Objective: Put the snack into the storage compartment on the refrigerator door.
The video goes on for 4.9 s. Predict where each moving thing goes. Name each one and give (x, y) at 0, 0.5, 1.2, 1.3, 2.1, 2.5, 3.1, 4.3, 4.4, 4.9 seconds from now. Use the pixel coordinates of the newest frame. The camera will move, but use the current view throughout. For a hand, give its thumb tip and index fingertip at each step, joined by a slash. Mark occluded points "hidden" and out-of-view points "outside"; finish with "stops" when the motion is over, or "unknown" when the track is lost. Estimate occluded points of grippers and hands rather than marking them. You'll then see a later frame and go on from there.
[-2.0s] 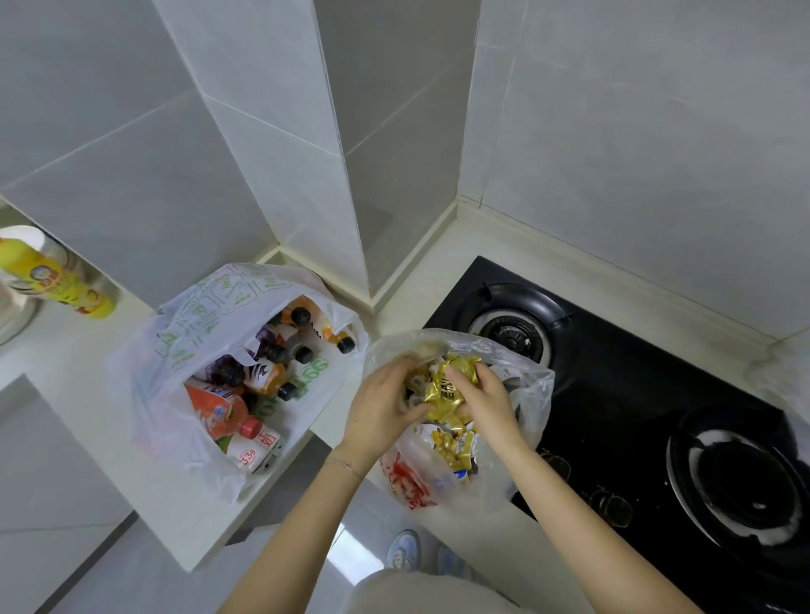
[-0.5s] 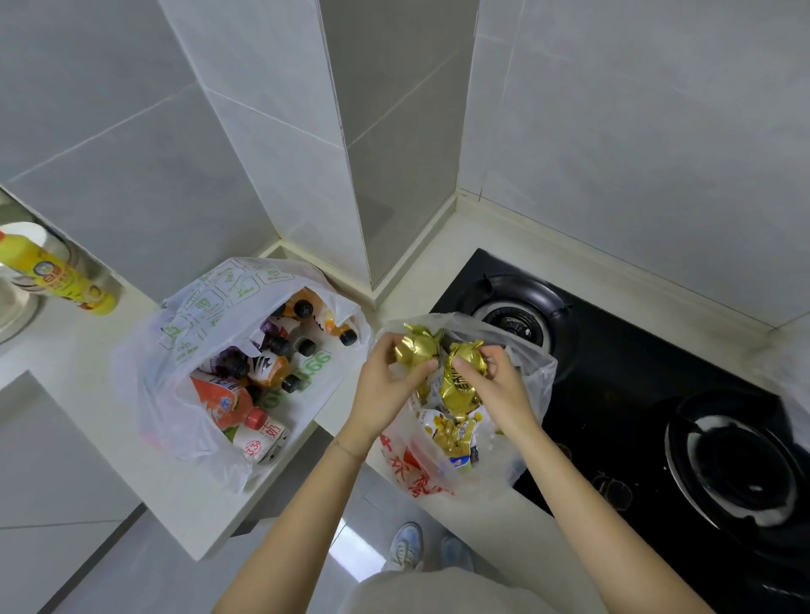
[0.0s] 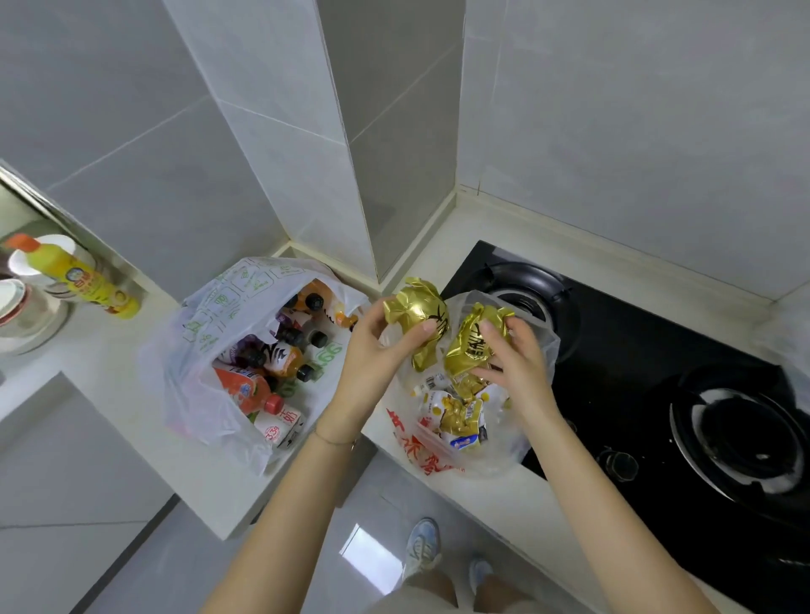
gold foil egg snack: (418, 317) (379, 511) hidden hidden hidden hidden hidden hidden hidden hidden
gold foil egg snack: (476, 342) (448, 459) outside hidden hidden hidden hidden hidden hidden hidden
left hand: (433, 325)/(424, 313) (393, 528)/(389, 502) unknown
right hand: (481, 323)/(485, 316) (454, 463)/(449, 427) unknown

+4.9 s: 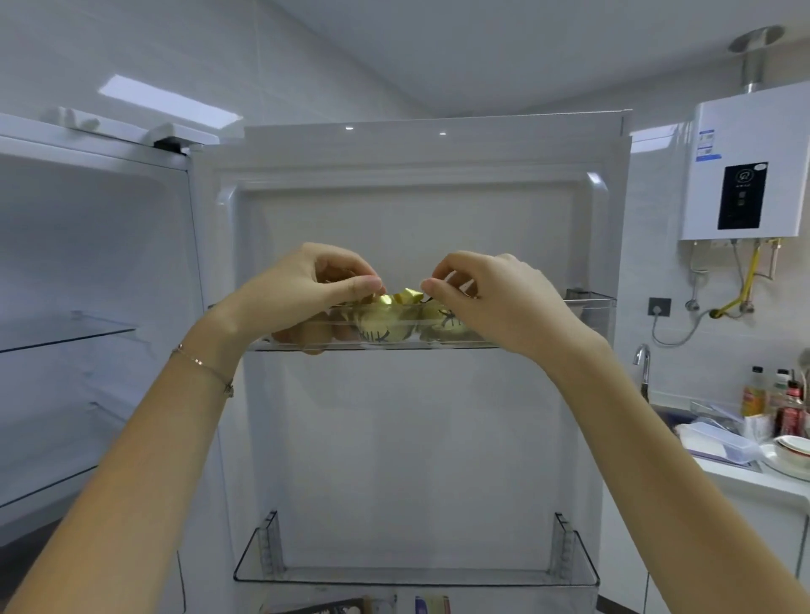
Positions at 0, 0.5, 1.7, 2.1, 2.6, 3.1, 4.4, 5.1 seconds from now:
gold foil egg snack: (383, 318) (423, 325) hidden hidden hidden hidden hidden hidden
gold foil egg snack: (447, 322) (466, 319) hidden hidden hidden hidden hidden hidden
left hand: (381, 284)/(384, 291) (466, 327)/(449, 246) outside outside outside outside outside outside
right hand: (423, 277)/(432, 282) (505, 315)/(532, 243) outside outside outside outside outside outside

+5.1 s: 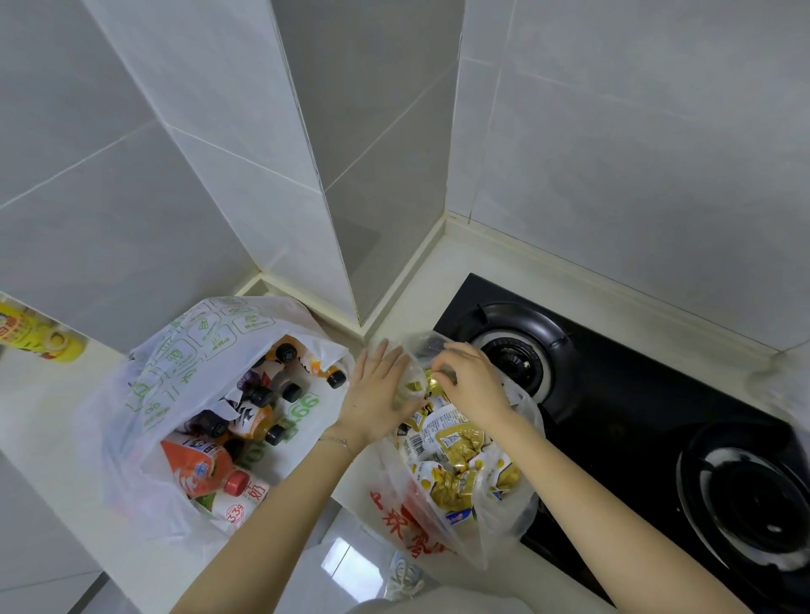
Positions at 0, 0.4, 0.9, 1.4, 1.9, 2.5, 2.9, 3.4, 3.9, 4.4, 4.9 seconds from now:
gold foil egg snack: (428, 384) (428, 384) (449, 413) (438, 398) (430, 406) (418, 395) (399, 416) outside outside hidden hidden
small white and gold snack packet: (458, 442) (458, 442) (458, 442) (458, 442) (453, 446) (486, 400) (469, 403) (525, 452) outside hidden hidden
left hand: (427, 396)/(408, 352) (444, 389)/(447, 339) (456, 417)/(447, 377) (442, 400)/(428, 379) (439, 405)/(426, 385) (435, 375)/(423, 365) (417, 355)/(407, 341) (438, 486)/(417, 461) outside unknown
right hand: (436, 373)/(436, 373) (456, 363)/(457, 362) (455, 380)/(456, 380) (460, 435)/(456, 407) (453, 452)/(445, 423) (472, 396)/(483, 381) (463, 384)/(460, 383) (515, 438)/(503, 414) outside unknown

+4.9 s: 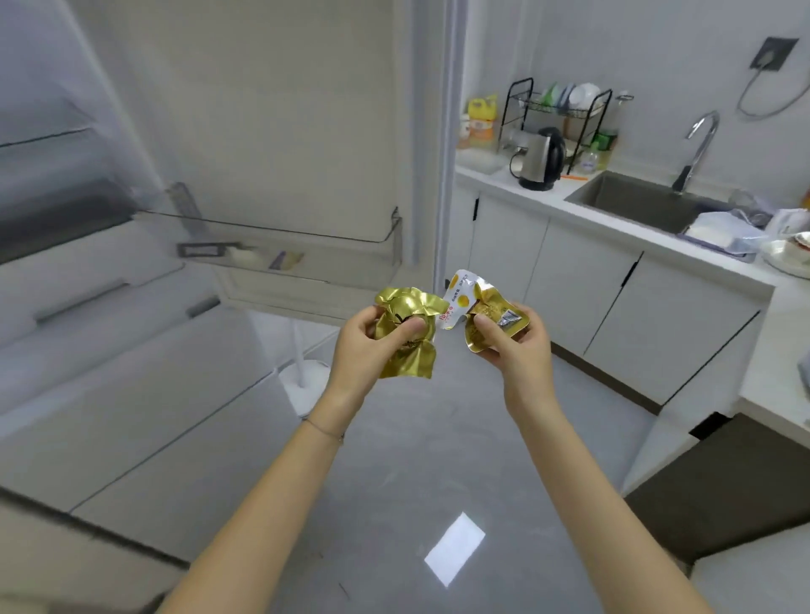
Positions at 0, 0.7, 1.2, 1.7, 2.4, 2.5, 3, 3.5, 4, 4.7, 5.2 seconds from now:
gold foil egg snack: (408, 329) (183, 220) (127, 176) (116, 169) (127, 111) (115, 87) outside outside outside outside outside
small white and gold snack packet: (483, 313) (274, 194) (248, 192) (240, 235) stops
left hand: (423, 322)/(413, 317) (192, 205)/(193, 202) (132, 160)/(144, 161) (120, 158)/(137, 159) (129, 94)/(138, 87) (117, 71)/(127, 66) outside outside (197, 69)/(208, 51) (203, 94)/(211, 63) (256, 166)/(267, 100)
right hand: (476, 318)/(493, 307) (255, 198)/(276, 175) (231, 194)/(243, 170) (224, 218)/(233, 218) (186, 131)/(195, 58) (167, 109)/(177, 24) (119, 31)/outside outside outside outside (216, 99)/(238, 17)

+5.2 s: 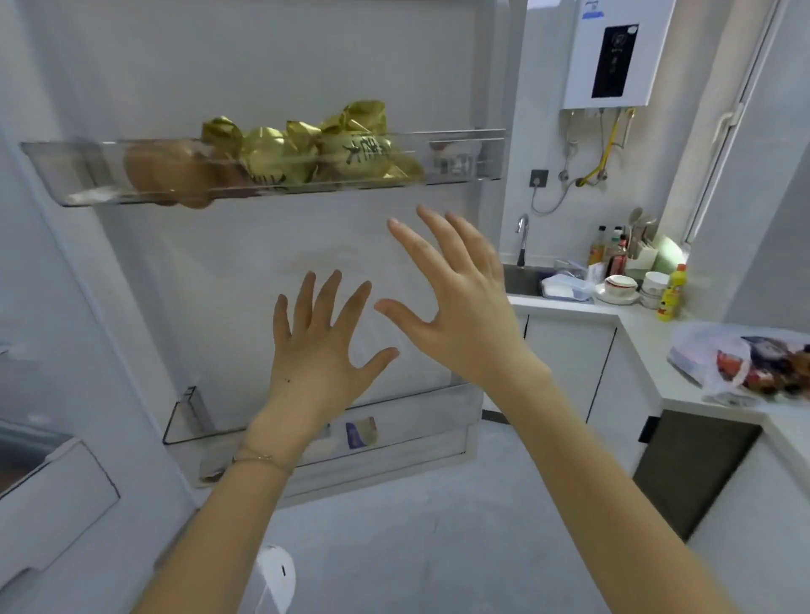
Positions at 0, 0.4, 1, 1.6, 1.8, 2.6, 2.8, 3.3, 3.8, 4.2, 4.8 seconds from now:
left hand: (395, 344)/(364, 279) (527, 384)/(505, 321) outside/(798, 349) outside outside outside outside outside outside outside outside
right hand: (380, 294)/(398, 222) (560, 370)/(589, 307) outside outside outside outside outside outside outside outside outside

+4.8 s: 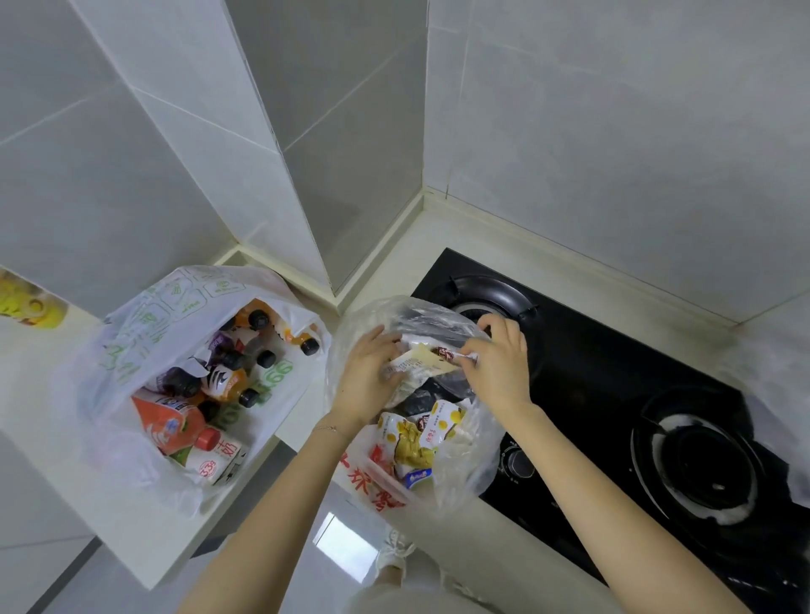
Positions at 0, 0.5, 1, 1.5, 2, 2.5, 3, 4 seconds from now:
flat pale yellow snack pouch: (416, 368) (398, 348) (400, 328) (398, 314) (384, 322) (396, 456) outside hidden
white stick packet with dark red logo: (453, 357) (461, 328) (452, 325) (455, 302) (456, 335) (477, 436) outside hidden
left hand: (407, 375)/(407, 355) (392, 332)/(387, 332) (381, 311)/(382, 298) (407, 341)/(405, 321) (388, 346)/(385, 330) (409, 480)/(398, 456) outside unknown
right hand: (459, 360)/(463, 357) (463, 327)/(464, 326) (451, 331)/(456, 318) (430, 329)/(458, 302) (458, 343)/(461, 330) (478, 454)/(477, 442) outside unknown

